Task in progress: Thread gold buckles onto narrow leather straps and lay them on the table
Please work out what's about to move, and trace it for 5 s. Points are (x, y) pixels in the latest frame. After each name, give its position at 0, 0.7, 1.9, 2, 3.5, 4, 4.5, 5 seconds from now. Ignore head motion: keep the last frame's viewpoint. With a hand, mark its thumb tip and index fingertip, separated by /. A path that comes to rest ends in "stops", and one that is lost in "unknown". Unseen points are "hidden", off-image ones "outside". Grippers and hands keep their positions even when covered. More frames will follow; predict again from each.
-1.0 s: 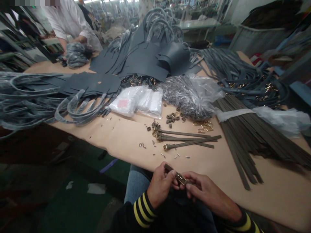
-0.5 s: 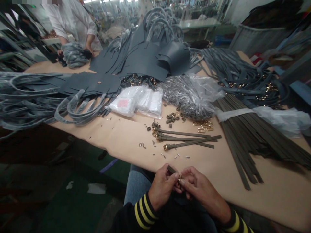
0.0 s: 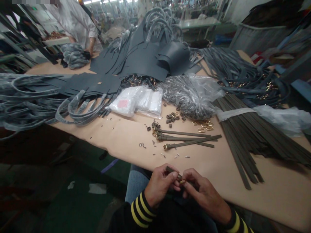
narrow olive leather strap: (176, 175) (177, 178) (188, 182) (189, 183) (192, 184) (192, 185) (187, 191) (185, 184)
gold buckle: (182, 182) (183, 182) (186, 179) (186, 179) (183, 181) (183, 181) (181, 187) (175, 179)
left hand: (180, 173)/(178, 174) (182, 178)/(182, 179) (180, 183)/(188, 185) (180, 183)/(185, 185) (185, 182)/(177, 180) (186, 185)/(183, 182) (182, 191)/(177, 184) (183, 183)/(178, 178)
right hand: (181, 181)/(182, 184) (181, 182)/(183, 183) (186, 181)/(185, 185) (186, 182)/(186, 187) (182, 182)/(185, 183) (185, 185)/(187, 187) (188, 187)/(191, 190) (190, 185)/(191, 189)

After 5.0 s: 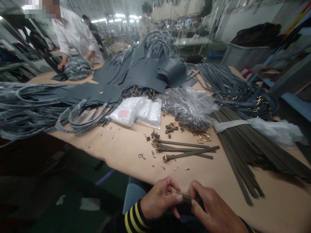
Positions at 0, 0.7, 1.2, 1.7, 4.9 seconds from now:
narrow olive leather strap: (187, 199) (187, 158) (183, 159) (193, 157) (188, 178)
gold buckle: (176, 194) (163, 167) (164, 166) (171, 173) (169, 177)
small olive keeper loop: hidden hidden (175, 157) (183, 172) hidden
left hand: (185, 198)/(179, 192) (169, 163)/(166, 170) (169, 164)/(166, 170) (174, 172)/(171, 177) (178, 179)/(178, 182)
right hand: (192, 200)/(193, 204) (169, 134)/(171, 135) (176, 156)/(174, 155) (182, 173)/(182, 173) (187, 180)/(185, 175)

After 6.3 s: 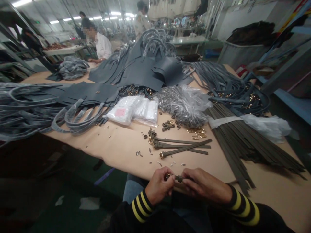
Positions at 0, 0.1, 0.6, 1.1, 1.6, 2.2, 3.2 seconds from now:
narrow olive leather strap: (184, 180) (183, 180) (181, 181) (180, 179) (187, 165) (193, 150) (194, 153)
gold buckle: (171, 176) (170, 177) (171, 179) (172, 178) hidden hidden (162, 155)
small olive keeper loop: (180, 179) (180, 179) (178, 180) (178, 179) hidden hidden (169, 156)
left hand: (175, 176)/(174, 179) (176, 178)/(174, 180) (177, 182)/(178, 184) (176, 182)/(181, 177) (176, 183)/(184, 182) (171, 157)/(174, 156) (170, 170)/(168, 175)
right hand: (186, 181)/(187, 188) (184, 180)/(185, 188) (181, 181)/(185, 189) (181, 180)/(182, 188) (186, 179)/(184, 187) (220, 140)/(220, 139) (179, 190)/(178, 192)

